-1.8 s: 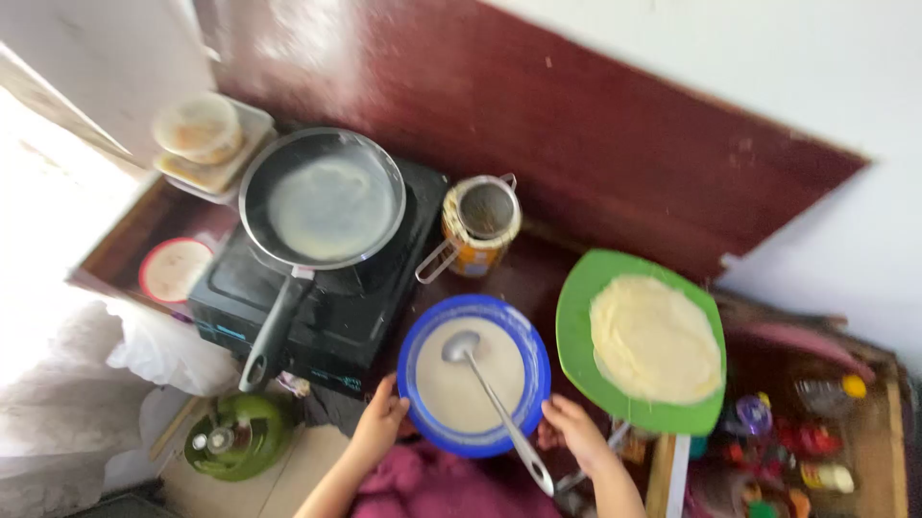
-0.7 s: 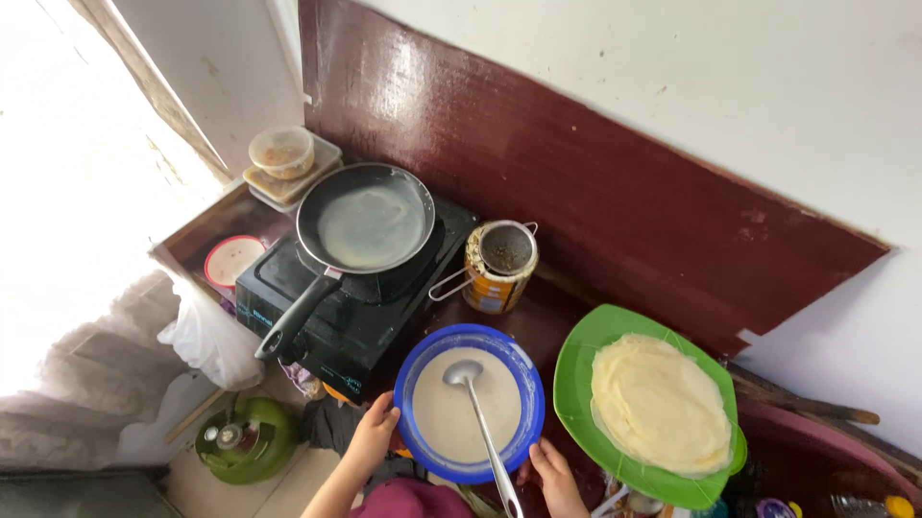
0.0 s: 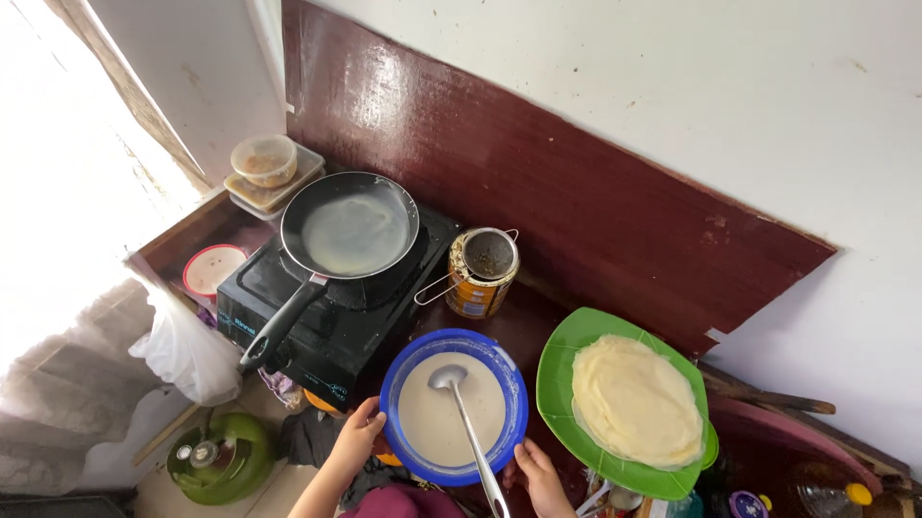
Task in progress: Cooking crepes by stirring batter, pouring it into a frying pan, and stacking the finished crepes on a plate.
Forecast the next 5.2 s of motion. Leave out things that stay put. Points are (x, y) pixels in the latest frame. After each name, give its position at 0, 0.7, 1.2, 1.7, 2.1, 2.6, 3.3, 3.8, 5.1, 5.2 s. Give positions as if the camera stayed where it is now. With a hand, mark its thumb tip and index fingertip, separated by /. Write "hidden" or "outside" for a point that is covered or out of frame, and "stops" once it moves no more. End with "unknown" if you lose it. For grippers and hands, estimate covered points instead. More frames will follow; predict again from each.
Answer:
metal ladle: (468, 426) (468, 426) (468, 426) (468, 426) (468, 426) (468, 426) (468, 416) (473, 395) (441, 398) (437, 395)
left hand: (383, 410)/(393, 402) (385, 418)/(393, 403) (385, 417)/(391, 400) (383, 417)/(390, 404) (382, 418)/(382, 402) (382, 419)/(384, 403) (387, 422)/(398, 402) (386, 420)/(399, 404) (384, 417)/(389, 381) (387, 422)/(396, 413)
right hand: (515, 446)/(505, 452) (519, 447)/(506, 445) (518, 447)/(505, 441) (518, 446)/(505, 438) (517, 446)/(507, 434) (520, 446)/(509, 438) (477, 475)/(499, 436) (496, 445)/(492, 437) (460, 446)/(462, 424) (457, 440)/(460, 419)

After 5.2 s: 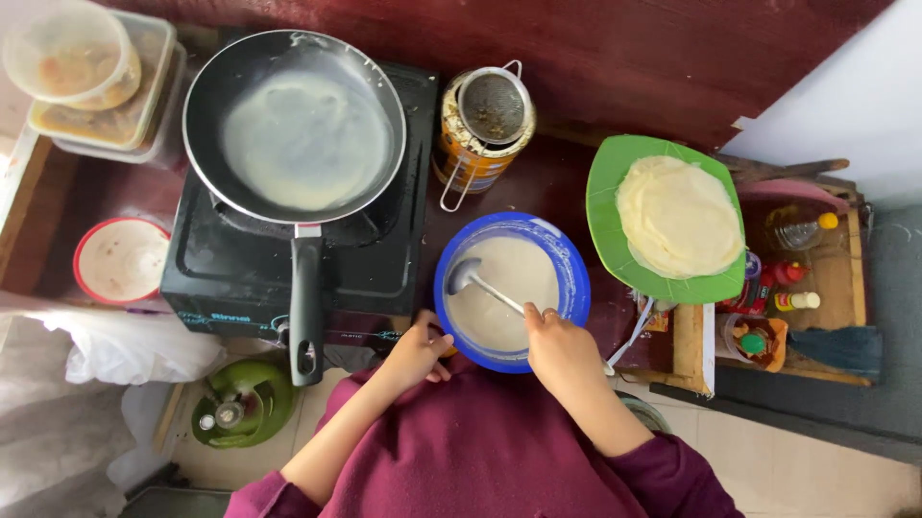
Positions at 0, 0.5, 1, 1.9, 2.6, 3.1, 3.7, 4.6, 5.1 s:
metal ladle: (500, 298) (508, 277) (547, 307) (562, 275) (557, 320) (549, 323) (550, 319) (549, 319) (542, 317)
left hand: (450, 339)/(447, 323) (454, 338)/(455, 340) (450, 340)/(451, 339) (449, 340)/(450, 335) (442, 342)/(447, 338) (432, 340)/(430, 334) (415, 341)/(415, 326) (420, 340)/(420, 333) (418, 340)/(419, 332)
right hand: (540, 331)/(532, 310) (545, 300)/(550, 294) (608, 316)/(606, 326) (593, 312)/(591, 302) (583, 353)/(581, 337) (593, 359)/(587, 349) (596, 360)/(590, 345) (595, 366)/(589, 347) (586, 366)/(580, 346)

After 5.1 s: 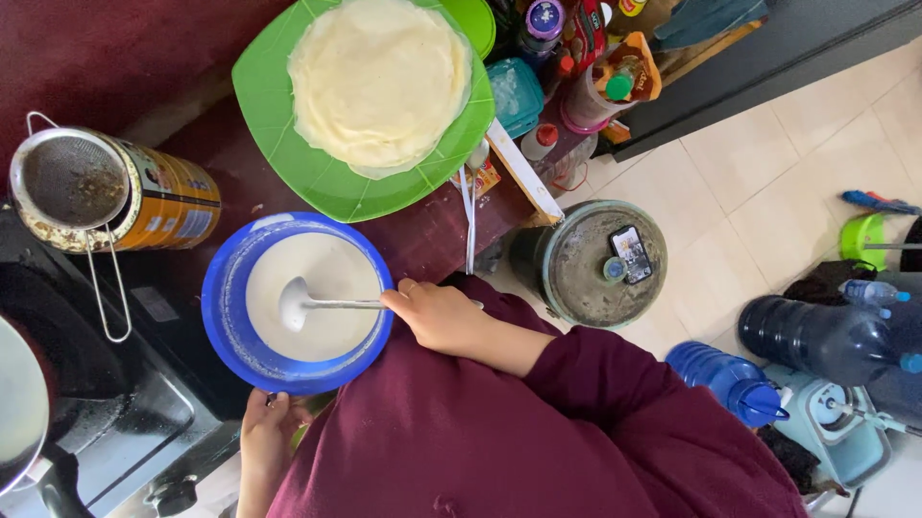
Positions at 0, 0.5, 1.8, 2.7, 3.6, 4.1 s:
metal ladle: (343, 304) (334, 300) (345, 303) (337, 282) (347, 333) (300, 308)
left hand: (286, 395)/(287, 384) (286, 395)/(287, 382) (284, 394)/(287, 389) (291, 392)/(300, 388) (302, 383)/(309, 371) (299, 385)/(307, 373)
right hand: (412, 313)/(392, 302) (409, 309)/(388, 301) (408, 314)/(401, 306) (394, 297)/(378, 287) (407, 331)/(390, 327) (362, 306)/(335, 304)

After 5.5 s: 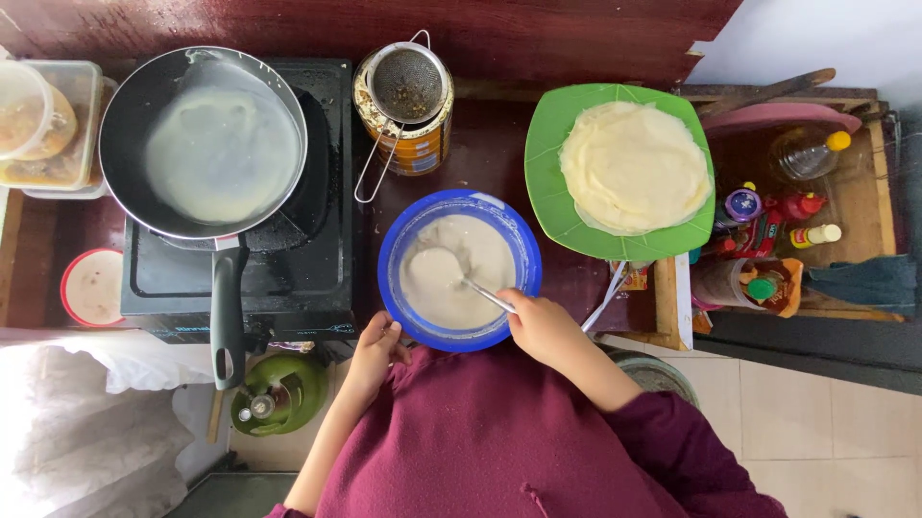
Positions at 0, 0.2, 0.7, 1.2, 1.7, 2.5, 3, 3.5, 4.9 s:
metal ladle: (484, 292) (490, 285) (470, 284) (496, 317) (468, 253) (503, 283) (471, 279) (513, 305) (484, 302)
right hand: (512, 319)/(501, 300) (528, 320)/(520, 304) (506, 318)/(500, 306) (537, 341)/(530, 332) (508, 286)/(501, 275) (542, 315)/(538, 300) (506, 306)/(498, 294) (562, 327)/(545, 314) (499, 315)/(501, 312)

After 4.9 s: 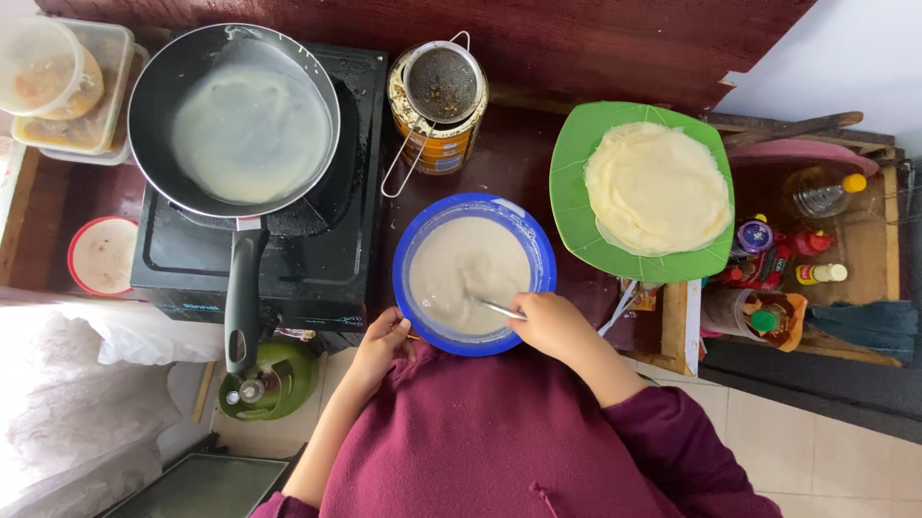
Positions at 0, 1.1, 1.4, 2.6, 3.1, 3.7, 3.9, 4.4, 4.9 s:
metal ladle: (498, 308) (488, 289) (512, 317) (527, 285) (514, 289) (487, 284) (504, 308) (506, 316) (508, 255)
right hand: (512, 323)/(514, 320) (515, 317)/(507, 306) (557, 346)/(545, 335) (547, 306)/(543, 293) (556, 322)/(549, 308) (519, 316)/(510, 299) (541, 336)/(527, 319) (552, 343)/(537, 328) (541, 297)/(533, 279)

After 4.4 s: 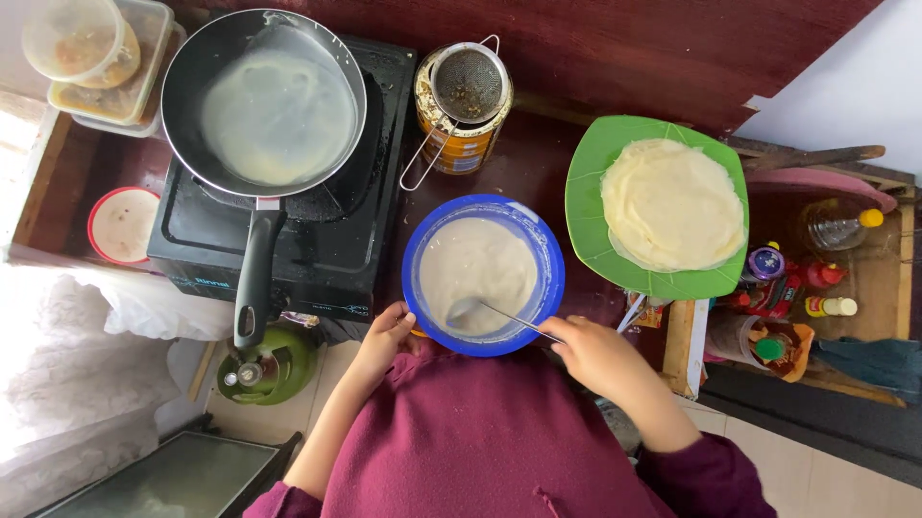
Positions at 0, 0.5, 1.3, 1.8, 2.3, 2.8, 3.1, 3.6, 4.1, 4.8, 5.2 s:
metal ladle: (511, 318) (518, 258) (488, 302) (492, 304) (495, 298) (492, 299) (514, 289) (529, 266) (495, 302) (490, 282) (534, 244)
left hand: (412, 315)/(420, 313) (413, 315)/(420, 317) (410, 313)/(418, 315) (404, 314)/(410, 317) (403, 315)/(409, 317) (403, 315)/(408, 317) (404, 315)/(416, 311) (410, 314)/(420, 316) (434, 334)/(440, 335) (439, 329)/(445, 322) (440, 330)/(445, 330)
right hand: (555, 348)/(541, 333) (547, 303)/(541, 284) (526, 356)/(510, 325) (517, 353)/(520, 327) (514, 352)/(517, 328) (512, 352)/(515, 329) (536, 347)/(533, 319) (557, 312)/(544, 280) (550, 338)/(526, 312) (529, 306)/(516, 289) (592, 274)/(561, 248)

